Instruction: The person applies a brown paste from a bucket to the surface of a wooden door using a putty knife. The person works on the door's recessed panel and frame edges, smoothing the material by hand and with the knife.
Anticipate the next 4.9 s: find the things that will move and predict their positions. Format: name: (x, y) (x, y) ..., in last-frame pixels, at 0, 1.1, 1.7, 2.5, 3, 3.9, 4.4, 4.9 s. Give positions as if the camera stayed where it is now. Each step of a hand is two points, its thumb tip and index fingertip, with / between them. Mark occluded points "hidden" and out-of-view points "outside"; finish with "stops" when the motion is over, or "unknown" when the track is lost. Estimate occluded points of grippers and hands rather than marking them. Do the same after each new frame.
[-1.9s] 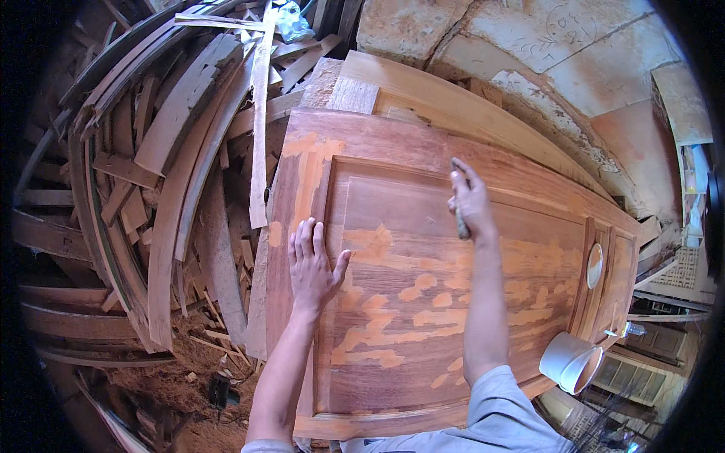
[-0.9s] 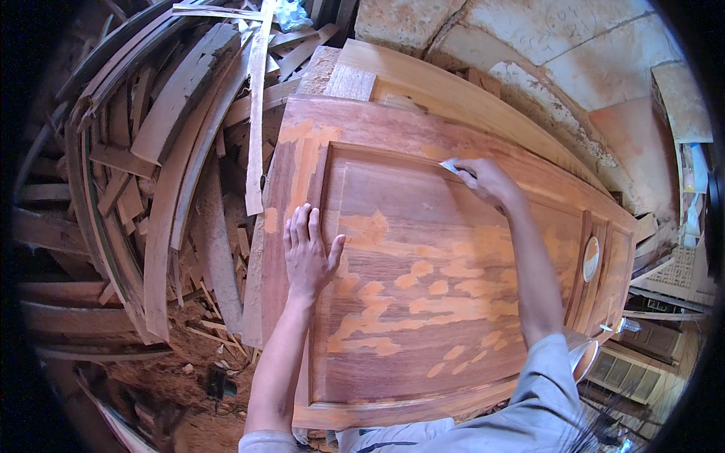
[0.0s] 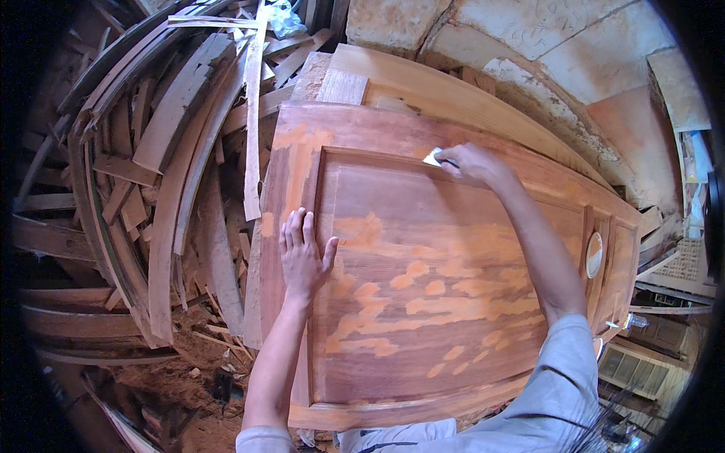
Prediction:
putty knife: (449, 164) (441, 170) (477, 169) (446, 159) (440, 147) (455, 155) (438, 171) (448, 166)
right hand: (445, 168)/(436, 161) (431, 158)/(431, 164) (472, 143)/(473, 139) (442, 154)/(453, 140) (435, 147)/(438, 140) (451, 142)/(454, 127) (437, 158)/(438, 144) (446, 155)/(452, 147)

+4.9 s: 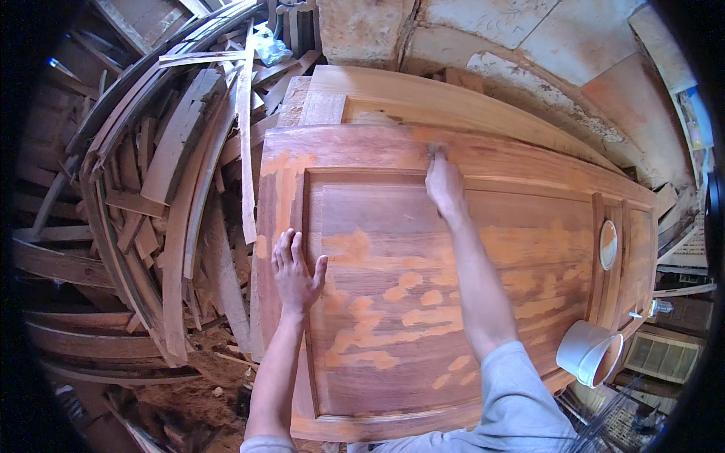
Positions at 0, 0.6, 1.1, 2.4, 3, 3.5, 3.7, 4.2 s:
putty knife: (437, 172) (422, 162) (441, 155) (463, 120) (474, 128) (458, 159) (456, 159) (437, 161)
right hand: (433, 161)/(440, 152) (418, 153)/(421, 145) (424, 142)/(428, 131) (457, 127)/(463, 128) (469, 134)/(467, 123) (451, 137)/(450, 133) (450, 138)/(452, 131) (428, 141)/(432, 134)

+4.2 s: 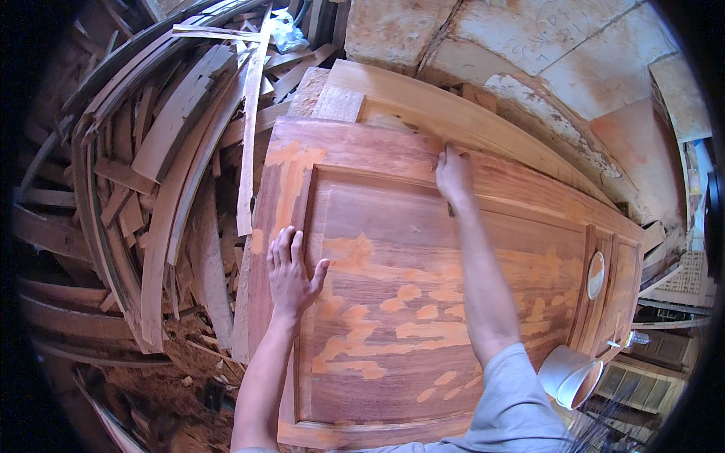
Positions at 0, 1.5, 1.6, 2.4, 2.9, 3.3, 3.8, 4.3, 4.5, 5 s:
putty knife: (447, 176) (432, 168) (429, 170) (481, 427) (585, 401) (586, 368) (579, 388) (587, 391) (585, 375) (578, 385)
right hand: (442, 154)/(446, 148) (428, 160)/(436, 152) (427, 163)/(435, 155) (492, 415)/(480, 415) (575, 416)/(581, 403) (579, 376)/(576, 373) (585, 390)/(580, 387) (589, 401)/(585, 397) (583, 382)/(582, 377) (585, 389)/(579, 389)

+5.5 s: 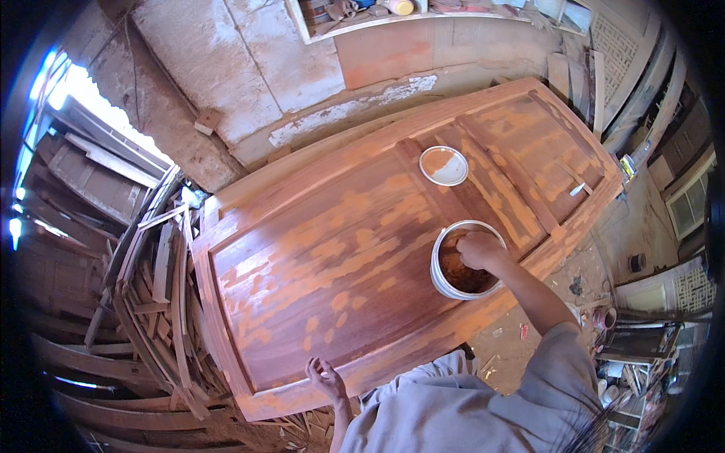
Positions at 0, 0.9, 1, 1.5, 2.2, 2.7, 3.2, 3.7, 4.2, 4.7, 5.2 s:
putty knife: (462, 242) (498, 261) (497, 261) (426, 252) (252, 215) (255, 213) (257, 212) (257, 213) (257, 214) (253, 215) (258, 211)
left hand: (324, 363)/(319, 361) (309, 369)/(305, 367) (307, 368)/(302, 365) (280, 366)/(275, 363) (229, 313)/(214, 307) (231, 315)/(215, 307) unknown
right hand: (466, 252)/(469, 251) (498, 280)/(505, 272) (497, 276)/(504, 271) (421, 252)/(429, 235) (252, 219)/(251, 208) (254, 216)/(256, 208) stops

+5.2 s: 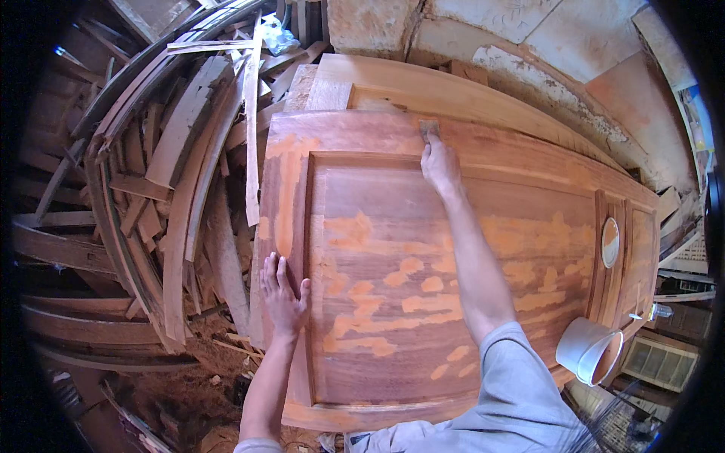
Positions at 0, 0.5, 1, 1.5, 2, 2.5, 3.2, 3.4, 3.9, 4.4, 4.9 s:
putty knife: (431, 140) (434, 141) (424, 133) (428, 169) (437, 159) (434, 140) (424, 148) (430, 144) (451, 101) (441, 91) (452, 127)
right hand: (426, 145)/(426, 138) (432, 144)/(433, 136) (419, 139)/(423, 122) (429, 161)/(428, 149) (439, 152)/(439, 145) (434, 134)/(433, 130) (424, 140)/(425, 132) (425, 134)/(430, 128) (458, 102)/(458, 100) (439, 98)/(445, 96) (455, 135)/(453, 126)

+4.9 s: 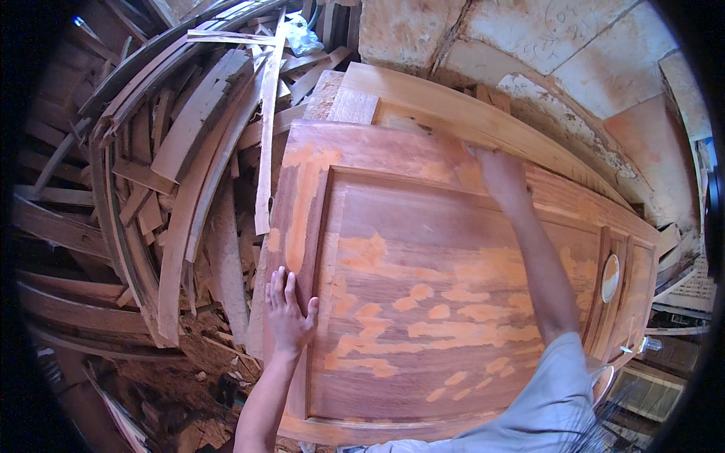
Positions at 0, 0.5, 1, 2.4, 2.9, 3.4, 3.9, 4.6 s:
putty knife: (481, 155) (452, 168) (454, 176) (472, 156) (476, 131) (494, 138) (455, 166) (460, 171)
right hand: (483, 164)/(482, 154) (449, 180)/(458, 154) (452, 188)/(455, 166) (463, 145)/(467, 152) (466, 129)/(479, 133) (475, 136)/(482, 142) (454, 161)/(457, 159) (461, 161)/(461, 155)

